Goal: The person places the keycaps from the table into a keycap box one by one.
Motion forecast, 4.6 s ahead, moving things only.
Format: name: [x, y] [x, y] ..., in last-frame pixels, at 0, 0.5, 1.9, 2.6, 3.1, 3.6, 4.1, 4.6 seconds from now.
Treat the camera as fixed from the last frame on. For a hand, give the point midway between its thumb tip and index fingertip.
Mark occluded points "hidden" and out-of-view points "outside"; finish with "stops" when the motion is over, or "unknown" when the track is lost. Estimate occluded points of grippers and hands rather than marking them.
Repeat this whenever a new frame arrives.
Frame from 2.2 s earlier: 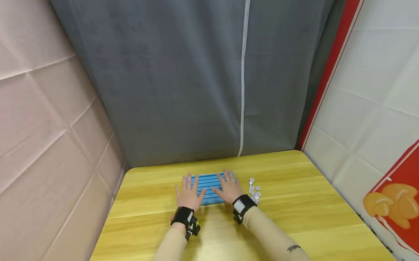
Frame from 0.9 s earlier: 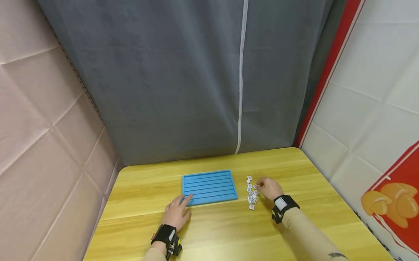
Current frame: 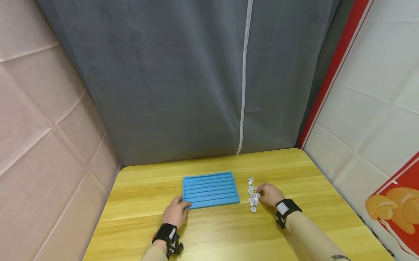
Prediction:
blue slotted keycap box: [210, 190] [214, 196] [216, 199] stops
small white keycap: [257, 195] [257, 195] [256, 191] [241, 192] [226, 194] [213, 193] [212, 194] [209, 194]
left hand: [189, 210] [192, 216] [195, 220] [205, 215] [213, 201] [211, 194] stops
right hand: [259, 198] [259, 197] [256, 193] [241, 194] [225, 196] [213, 195] [210, 196] [210, 200]

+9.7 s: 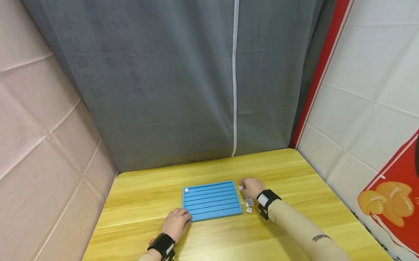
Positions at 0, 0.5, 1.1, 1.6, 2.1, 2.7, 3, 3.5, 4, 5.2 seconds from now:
small white keycap: [241, 188] [225, 194] [212, 197] [210, 197] [206, 193] [205, 196] [193, 193] hidden hidden hidden
left hand: [190, 223] [200, 214] [209, 204] [209, 201] [208, 199] [205, 198] [193, 195] [191, 192] stops
right hand: [241, 190] [224, 198] [211, 200] [208, 200] [206, 196] [212, 204] [233, 214] [239, 215] stops

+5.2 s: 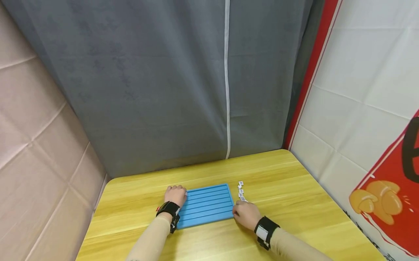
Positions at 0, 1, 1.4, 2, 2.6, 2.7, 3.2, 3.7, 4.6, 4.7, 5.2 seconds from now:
small white keycap: hidden hidden hidden [241, 199] [221, 195] [217, 196] [207, 197] [205, 197] hidden hidden hidden
left hand: [185, 196] [185, 228] [183, 231] [183, 231] [194, 212] [198, 209] [206, 200] [204, 200] [190, 196] stops
right hand: [234, 216] [235, 211] [243, 201] [243, 202] [220, 199] [216, 200] [205, 202] [207, 203] [233, 219] stops

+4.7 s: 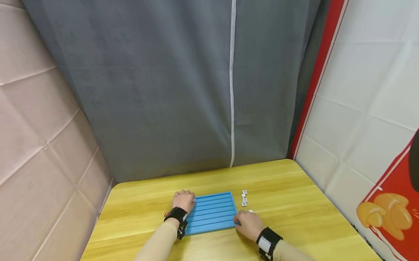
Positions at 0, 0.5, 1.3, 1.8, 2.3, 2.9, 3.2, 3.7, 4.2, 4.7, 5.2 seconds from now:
small white keycap: hidden hidden hidden hidden hidden [247, 216] [249, 211] [247, 208] [230, 204] [213, 213] [210, 213]
left hand: [193, 202] [193, 201] [192, 202] [195, 221] [193, 239] [192, 237] [192, 237] [191, 237] [193, 234] [204, 222] [209, 218]
right hand: [235, 227] [235, 227] [236, 227] [234, 226] [243, 214] [249, 213] [250, 216] [247, 213] [226, 210] [212, 216] [209, 216]

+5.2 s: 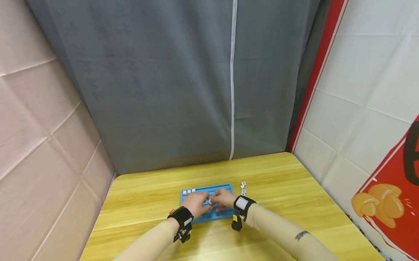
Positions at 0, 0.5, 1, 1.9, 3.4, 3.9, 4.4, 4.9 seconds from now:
small white keycap: [210, 201] [209, 200] [198, 191] [199, 189] hidden [198, 192] stops
left hand: [209, 206] [209, 204] [198, 194] [199, 191] [199, 193] [203, 221] [203, 225] [202, 225]
right hand: [210, 204] [211, 204] [233, 213] [242, 218] [240, 217] [245, 213] [247, 214] [247, 208]

